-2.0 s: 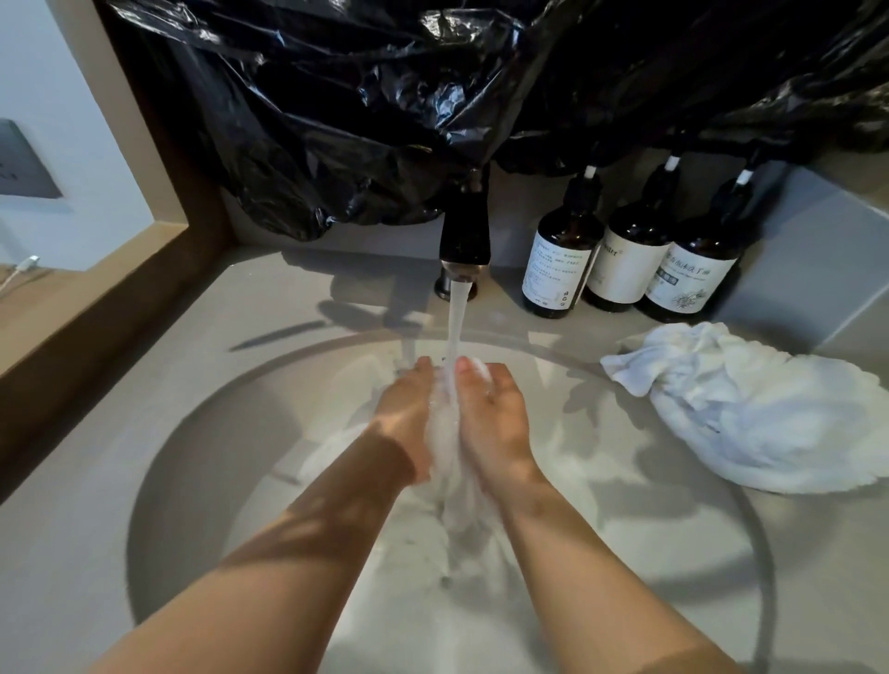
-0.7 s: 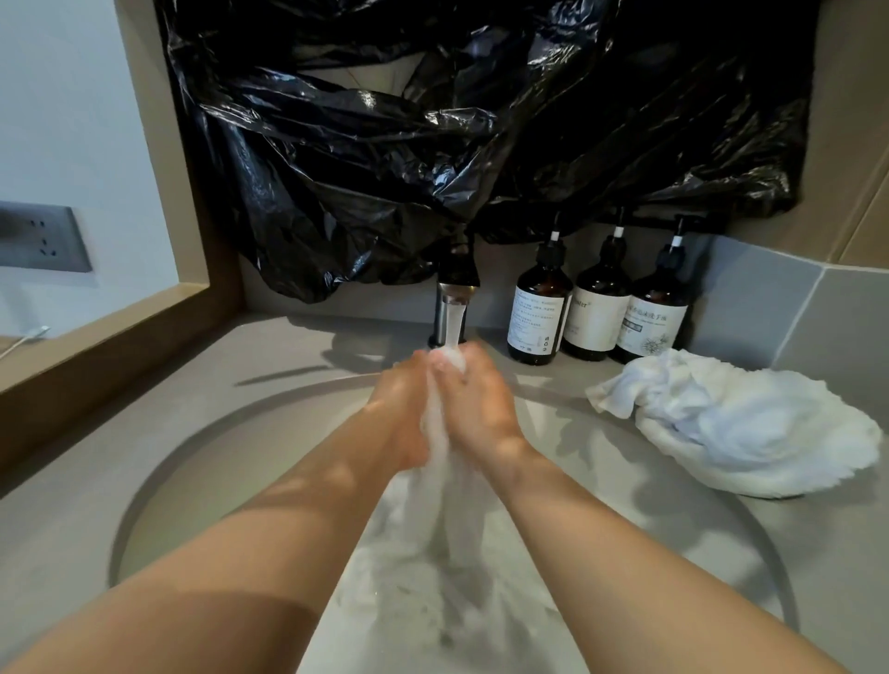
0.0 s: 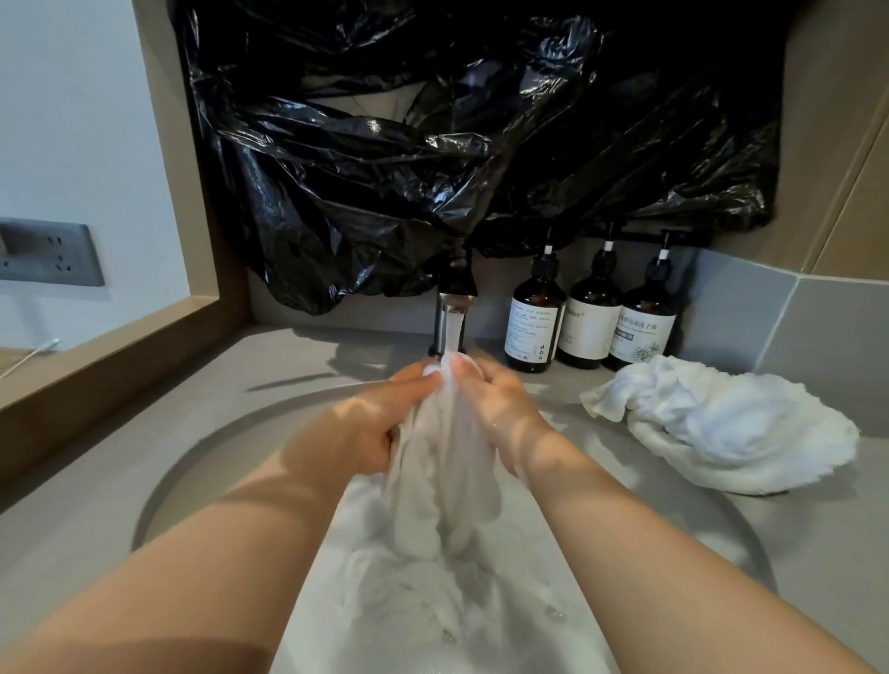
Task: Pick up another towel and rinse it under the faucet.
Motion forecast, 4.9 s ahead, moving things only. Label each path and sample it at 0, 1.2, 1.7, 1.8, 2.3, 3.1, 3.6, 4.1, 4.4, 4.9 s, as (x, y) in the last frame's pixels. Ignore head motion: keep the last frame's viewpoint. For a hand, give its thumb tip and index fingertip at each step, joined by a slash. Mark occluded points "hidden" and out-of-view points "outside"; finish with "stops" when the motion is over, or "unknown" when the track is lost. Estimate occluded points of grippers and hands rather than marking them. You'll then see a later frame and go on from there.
wet white towel: (444, 472) (434, 480) (435, 483) (430, 485) (437, 490) (448, 490) (438, 488) (440, 500) (444, 492) (445, 486)
left hand: (440, 369)/(457, 381) (396, 323)/(406, 359) (412, 367)/(448, 405) (405, 380)/(432, 400) (407, 369)/(411, 385) (434, 391)/(449, 394) (434, 369)/(436, 365) (426, 363)/(442, 375) (432, 373)/(430, 366) (390, 359)/(424, 428)
right hand: (450, 351)/(438, 360) (411, 425)/(419, 420) (476, 360)/(430, 401) (468, 374)/(418, 428) (451, 341)/(447, 379) (459, 378)/(464, 384) (458, 360)/(451, 376) (429, 355)/(424, 370) (451, 371)/(451, 386) (437, 394)/(453, 379)

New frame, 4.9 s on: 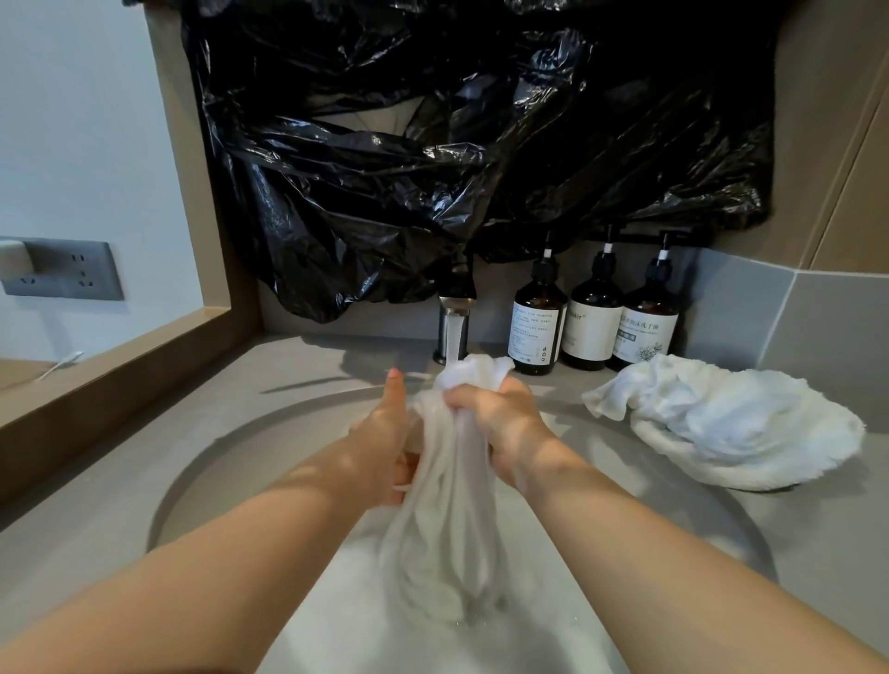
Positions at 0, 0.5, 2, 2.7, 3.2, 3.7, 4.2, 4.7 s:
left hand: (395, 363)/(430, 430) (419, 354)/(445, 407) (441, 385)/(450, 387) (458, 366)/(493, 397) (422, 355)/(431, 369) unknown
right hand: (441, 396)/(456, 381) (446, 392)/(443, 381) (450, 382)/(450, 378) (486, 353)/(500, 373) (439, 375)/(446, 383) (454, 360)/(452, 380) (455, 398)/(457, 382) (446, 390)/(433, 402)

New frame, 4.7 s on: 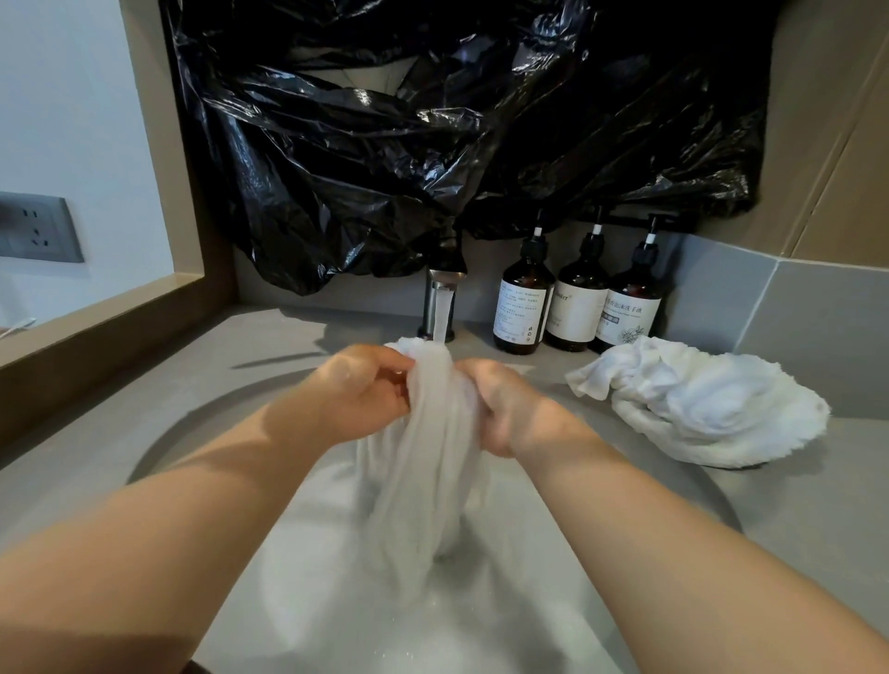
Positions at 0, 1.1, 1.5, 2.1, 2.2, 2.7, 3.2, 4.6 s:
wet white towel: (428, 456) (428, 476) (414, 464) (415, 449) (420, 444) (424, 483) (437, 492) (422, 456)
left hand: (409, 368)/(428, 362) (445, 353)/(461, 377) (425, 389)/(401, 339) (407, 316)/(424, 354) (420, 332)/(429, 350) (430, 334)/(459, 351) (478, 340)/(491, 365) (410, 326)/(421, 358)
right hand: (431, 367)/(417, 379) (439, 332)/(426, 344) (438, 394)/(430, 379) (435, 330)/(450, 357) (431, 340)/(443, 349) (440, 312)/(465, 325) (467, 320)/(481, 344) (430, 342)/(450, 369)

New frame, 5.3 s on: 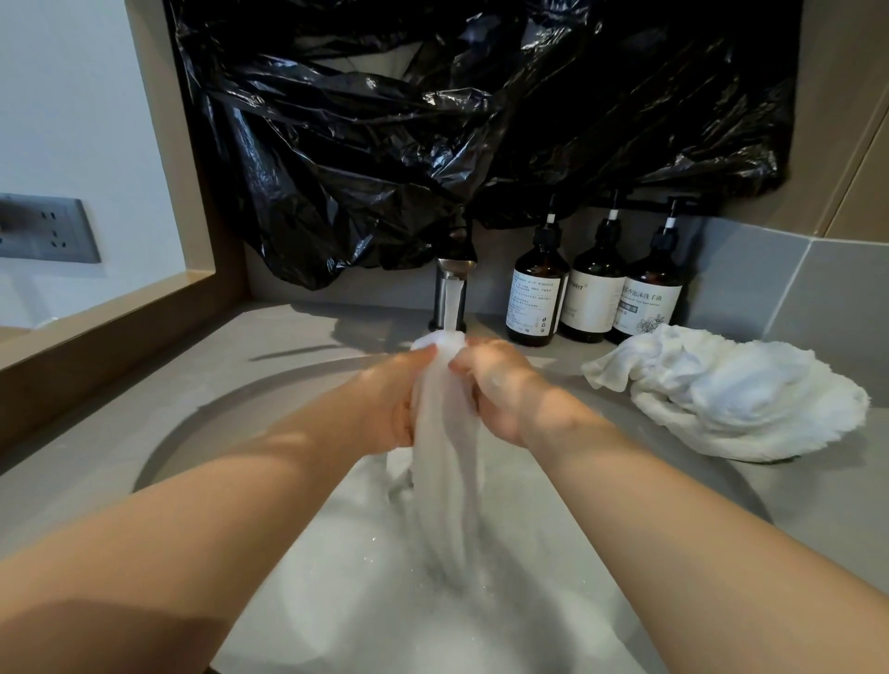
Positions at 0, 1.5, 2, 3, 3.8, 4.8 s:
wet white towel: (444, 452) (434, 452) (431, 442) (425, 471) (451, 432) (448, 432)
left hand: (432, 344)/(454, 380) (431, 375)/(422, 345) (427, 358)/(416, 338) (418, 413)/(439, 431) (424, 359)/(436, 379) (451, 358)/(466, 377)
right hand: (450, 366)/(430, 355) (448, 394)/(473, 353) (443, 365)/(458, 313) (448, 407)/(473, 407) (446, 344)/(455, 342) (468, 353)/(475, 354)

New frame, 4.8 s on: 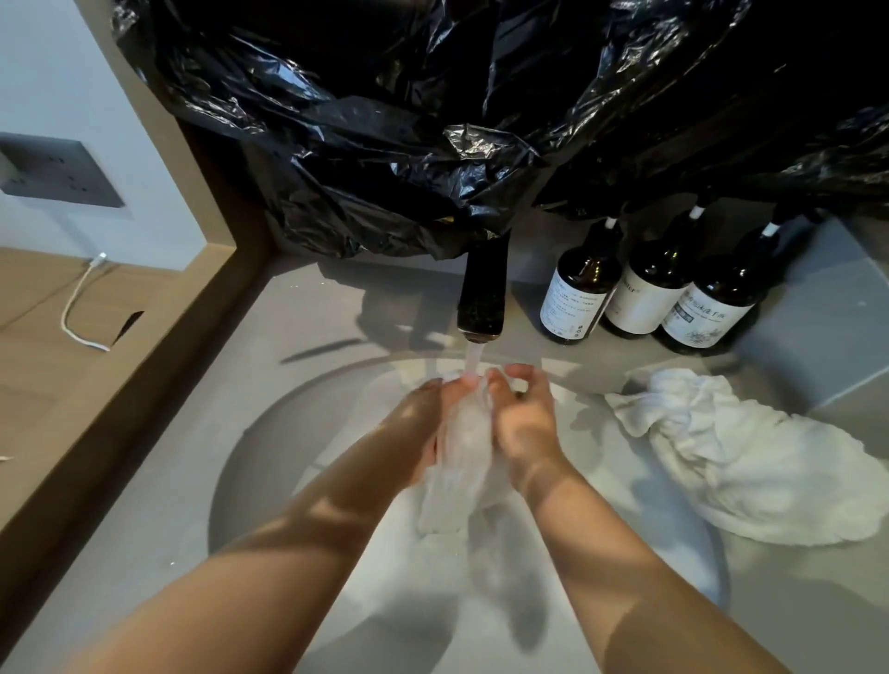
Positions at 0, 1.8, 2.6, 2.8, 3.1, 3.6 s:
wet white towel: (461, 452) (491, 429) (452, 459) (448, 478) (454, 475) (465, 434)
left hand: (470, 379)/(486, 391) (470, 429)/(484, 426) (434, 380)/(463, 412) (429, 383)/(490, 434) (428, 394)/(445, 419) (425, 341)/(455, 418)
right hand: (490, 367)/(497, 367) (550, 394)/(538, 366) (443, 390)/(471, 388) (438, 417)/(455, 410) (461, 391)/(453, 419) (454, 387)/(483, 358)

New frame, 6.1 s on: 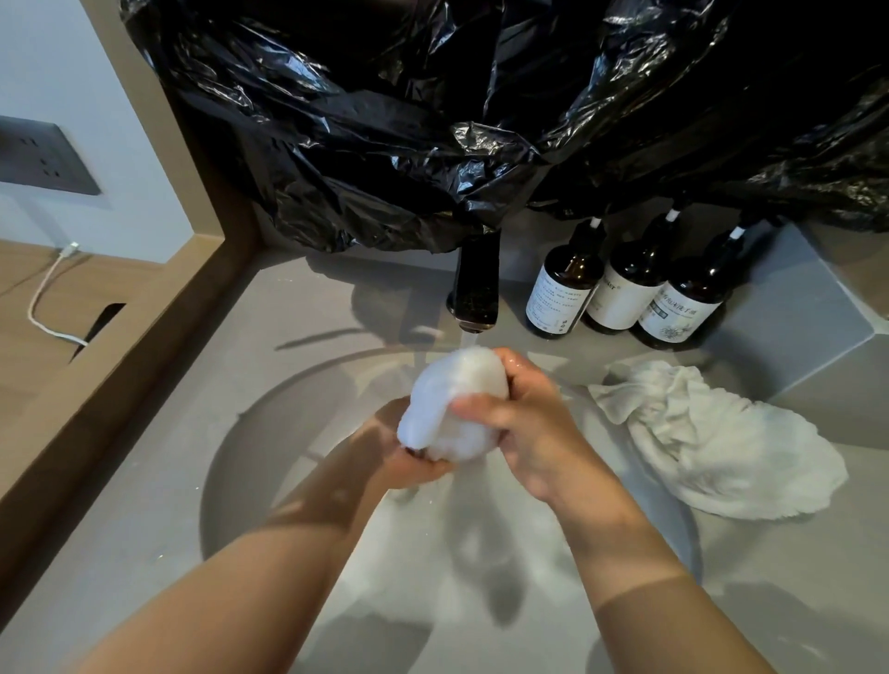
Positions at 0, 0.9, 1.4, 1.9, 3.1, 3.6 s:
wet white towel: (453, 403) (437, 456) (448, 455) (464, 432) hidden (428, 449)
left hand: (451, 404)/(455, 390) (414, 371)/(436, 391) (435, 374)/(431, 410) (461, 369)/(441, 364) unknown
right hand: (450, 407)/(456, 370) (408, 414)/(430, 392) (460, 404)/(435, 421) (498, 380)/(485, 406) unknown

